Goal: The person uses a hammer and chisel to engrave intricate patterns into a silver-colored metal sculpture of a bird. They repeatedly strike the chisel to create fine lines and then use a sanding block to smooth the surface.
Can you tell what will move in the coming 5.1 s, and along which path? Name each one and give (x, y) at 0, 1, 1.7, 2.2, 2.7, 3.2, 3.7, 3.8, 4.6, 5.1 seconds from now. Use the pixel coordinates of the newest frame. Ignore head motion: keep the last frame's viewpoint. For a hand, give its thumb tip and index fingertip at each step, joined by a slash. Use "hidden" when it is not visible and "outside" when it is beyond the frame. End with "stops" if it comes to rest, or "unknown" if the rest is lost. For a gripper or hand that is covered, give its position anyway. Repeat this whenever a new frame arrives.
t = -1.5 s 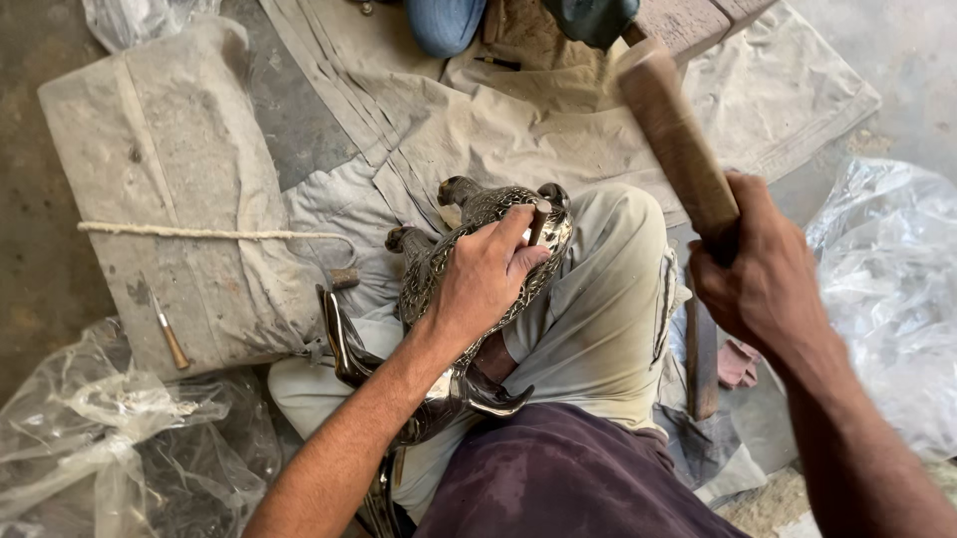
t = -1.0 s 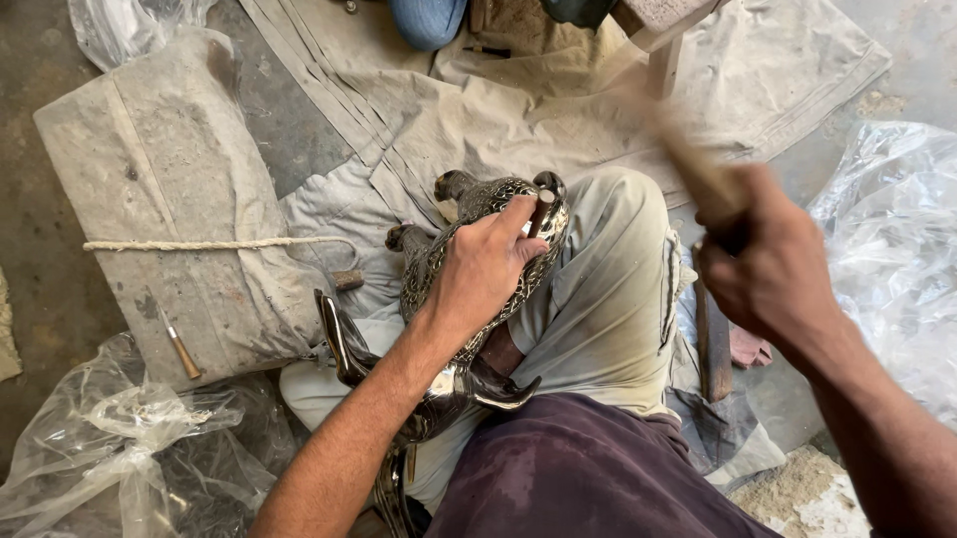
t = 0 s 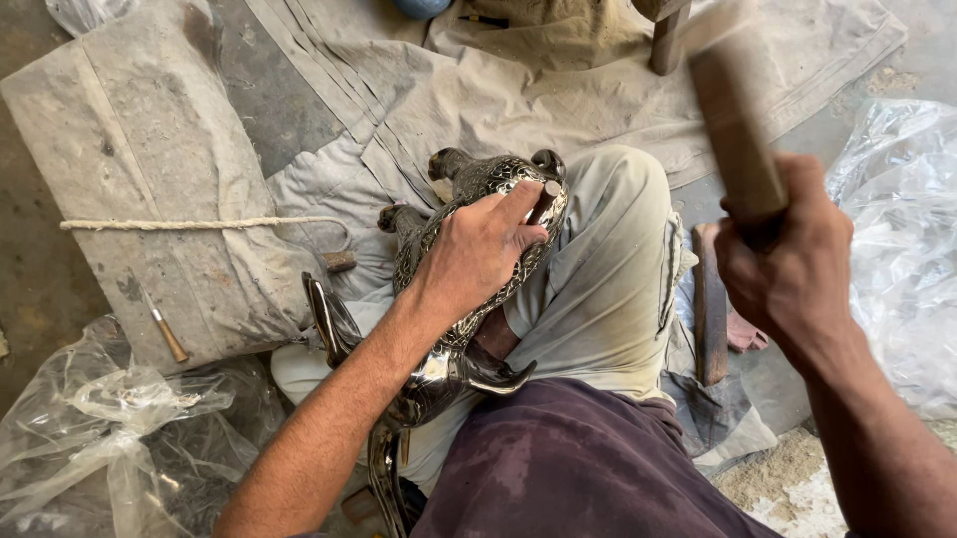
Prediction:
wooden mallet stick: (740, 149) (792, 154) (750, 179) (692, 238) (734, 211) (776, 203) (756, 203) (699, 227) (672, 242) (770, 204)
small metal chisel: (541, 206) (547, 209) (550, 213) (551, 219) (554, 212) (554, 213) (557, 213) (555, 213) (558, 217) (558, 208)
left hand: (543, 231)/(537, 189) (539, 230)/(546, 196) (547, 240)/(551, 194) (546, 244)/(550, 203) (546, 242)/(555, 196) stops
right hand: (738, 217)/(757, 180) (715, 235)/(749, 204) (696, 253)/(727, 217) (712, 254)/(718, 215) (685, 267)/(714, 231) (681, 268)/(713, 225) (683, 267)/(714, 223) (708, 273)/(709, 242) (700, 267)/(698, 246) (679, 262)/(706, 233)

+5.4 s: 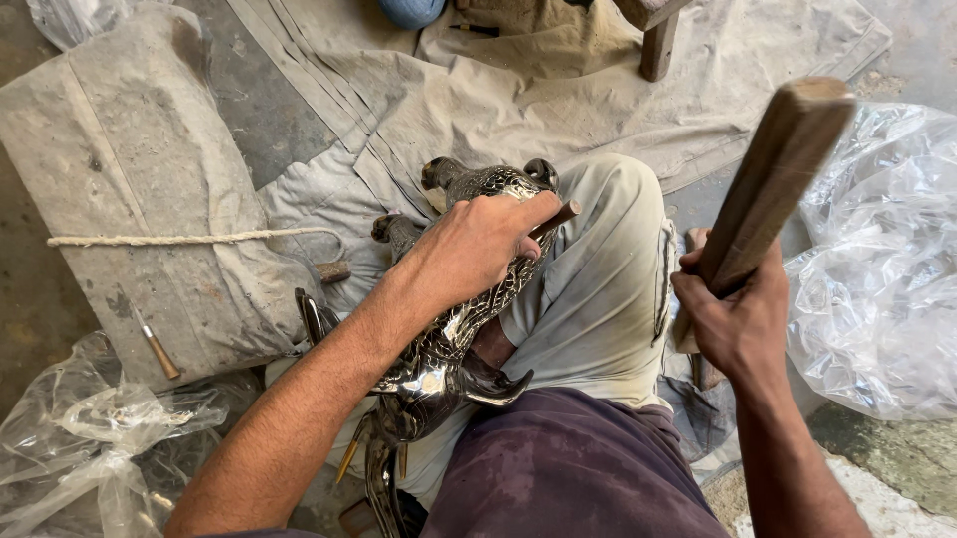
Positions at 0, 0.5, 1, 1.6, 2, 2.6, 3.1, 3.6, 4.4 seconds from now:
wooden mallet stick: (755, 209) (694, 246) (694, 247) (673, 250) (775, 214) (715, 261) (669, 232) (647, 246) (632, 296)
small metal chisel: (550, 224) (552, 233) (551, 229) (550, 223) (545, 222) (543, 208) (553, 213) (558, 229) (365, 272)
left hand: (522, 232)/(549, 216) (521, 237)/(554, 221) (529, 241)/(551, 216) (518, 237)/(534, 220) (520, 238)/(544, 213) (542, 237)/(548, 188) (546, 244)/(549, 203) (546, 254)/(556, 216) (393, 294)/(369, 257)
right hand: (684, 274)/(717, 238) (676, 286)/(698, 253) (669, 286)/(693, 240) (701, 275)/(696, 246) (676, 276)/(709, 249) (665, 302)/(699, 272) (662, 307)/(690, 233) (681, 303)/(692, 241) (649, 350)/(660, 304)

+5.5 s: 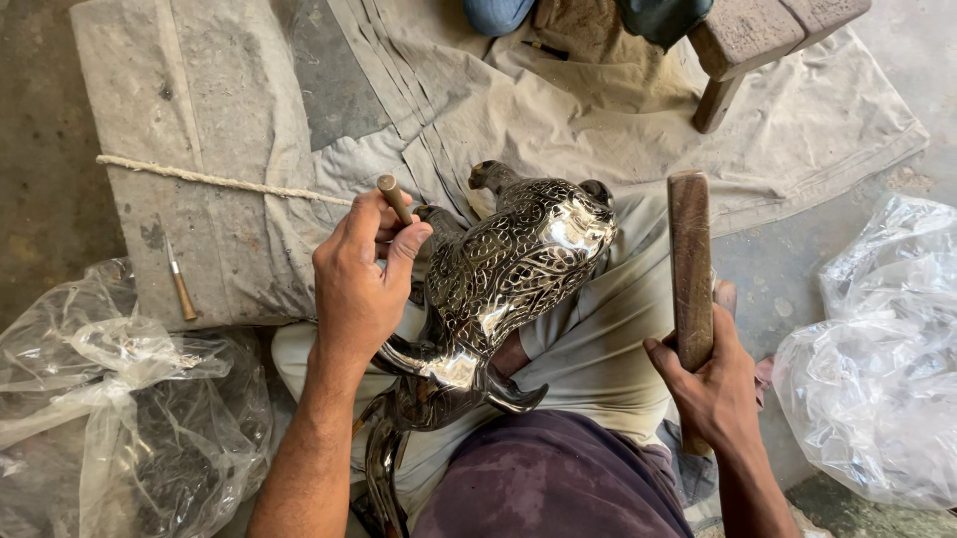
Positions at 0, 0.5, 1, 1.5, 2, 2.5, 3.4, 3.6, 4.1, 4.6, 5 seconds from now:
wooden mallet stick: (692, 306) (653, 329) (602, 319) (602, 319) (602, 319) (602, 319) (602, 319) (602, 319) (602, 319) hidden hidden
small metal chisel: (396, 203) (374, 291) (490, 441) (690, 279) (417, 233) (323, 299) (376, 212) (315, 233) (308, 259) (281, 244) (293, 259)
small reddish-brown sanding block: (301, 499) (301, 499) (301, 499) (318, 495) (317, 468) (319, 451) (243, 277) (237, 275) (246, 262) (235, 260) (228, 264)
left hand: (426, 224)/(405, 200) (429, 342)/(428, 315) (429, 486)/(424, 470) (327, 486)/(297, 488) (336, 475)/(309, 454) (335, 456)/(299, 449) (238, 284)/(241, 245) (267, 301)/(221, 261) (286, 282)/(229, 239) (260, 287)/(233, 258) (238, 285)/(215, 246)
right hand: (652, 346)/(688, 311) (617, 378)/(682, 304) (551, 420)/(531, 395) (694, 299)/(689, 273) (417, 245)/(420, 240) (324, 355)/(315, 328) (379, 219)/(377, 206) (324, 243)/(313, 232) (313, 262)/(282, 240) (281, 247)/(261, 232) (316, 266)/(278, 257)

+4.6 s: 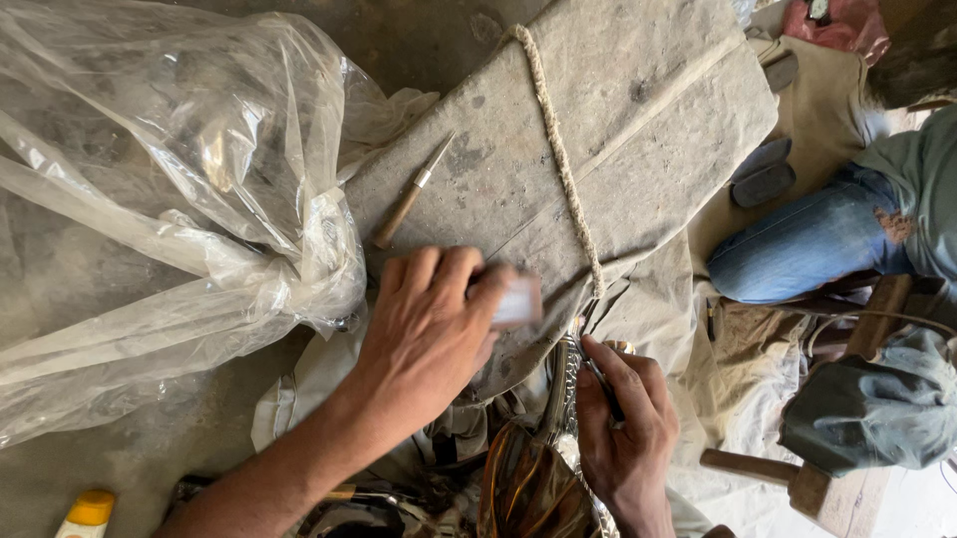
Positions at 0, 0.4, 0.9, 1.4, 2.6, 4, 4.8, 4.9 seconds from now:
small metal chisel: (604, 389) (546, 360) (551, 357) (542, 356) (550, 357) (544, 306) (549, 359) (537, 314)
small reddish-brown sanding block: (513, 302) (525, 313) (526, 298) (514, 297) (510, 359) (495, 345) (489, 361) (484, 352)
left hand: (484, 336)/(497, 280) (468, 306)/(525, 278) (512, 307)/(500, 290) (510, 297)/(501, 281) (511, 292)/(501, 280) (513, 292)/(500, 279) (505, 292)/(493, 281) (505, 293)/(493, 278)
right hand: (586, 375)/(591, 343) (552, 388)/(551, 355) (556, 381)/(556, 361) (553, 385)/(548, 355) (552, 346)/(548, 335) (562, 337)/(555, 326) (544, 346)/(547, 337) (542, 333)/(542, 332)

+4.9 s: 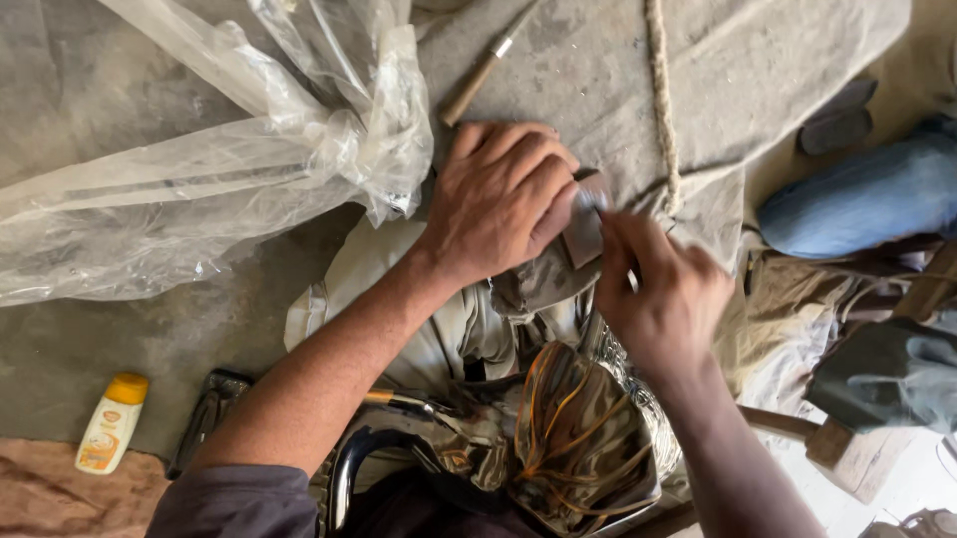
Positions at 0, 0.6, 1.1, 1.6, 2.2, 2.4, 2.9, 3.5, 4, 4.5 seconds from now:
small metal chisel: (606, 218) (616, 263) (603, 229) (612, 241) (615, 260) (604, 220) (640, 249) (615, 250) (603, 213) (605, 247)
left hand: (575, 191)/(560, 177) (571, 193)/(557, 176) (576, 186)/(562, 162) (572, 188)/(556, 168) (575, 184)/(558, 168) (567, 187)/(555, 169) (559, 185)/(552, 171) (554, 185)/(551, 169) (557, 190)/(555, 168) (576, 185)/(556, 167)
right hand: (610, 239)/(607, 240) (616, 255)/(612, 252) (610, 238)/(605, 234) (608, 246)/(606, 243) (616, 245)/(614, 242) (616, 237)/(611, 238) (623, 265)/(641, 234) (617, 268)/(619, 248) (617, 239)/(608, 232) (603, 231)/(601, 217)

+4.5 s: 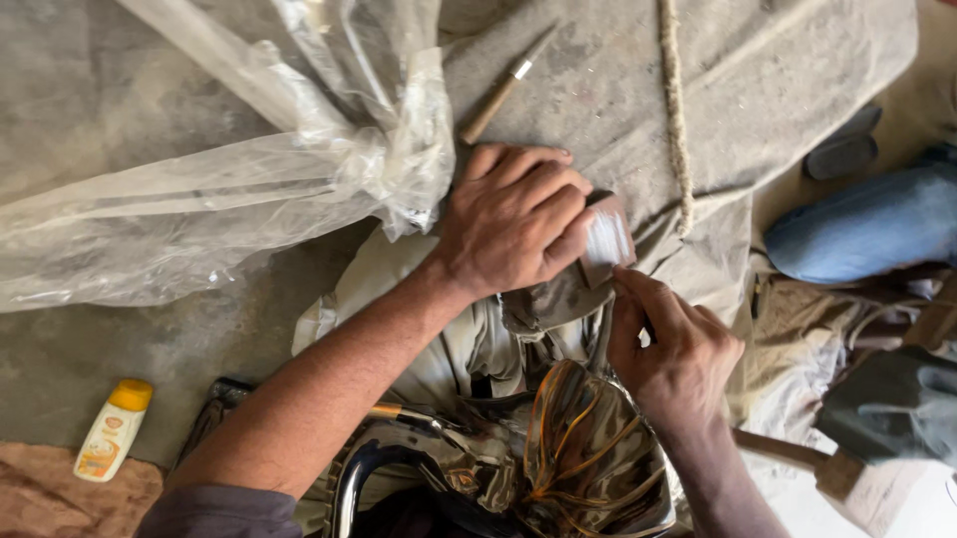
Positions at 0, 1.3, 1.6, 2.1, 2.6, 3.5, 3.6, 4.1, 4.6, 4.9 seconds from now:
small metal chisel: (619, 275) (623, 259) (622, 239) (613, 248) (641, 278) hidden hidden hidden hidden hidden
engraved silver animal sculpture: (583, 451) (583, 451) (583, 451) (583, 451) (583, 451) (583, 451) (583, 451) (503, 422) (452, 397) (404, 394)
small reddish-brown sanding block: (606, 242) (588, 245) (589, 239) (589, 241) (612, 282) outside outside outside outside hidden
right hand: (618, 258)/(616, 244) (622, 261)/(626, 261) (627, 248)/(624, 253) (617, 263)/(611, 259) (629, 252)/(621, 240) unknown

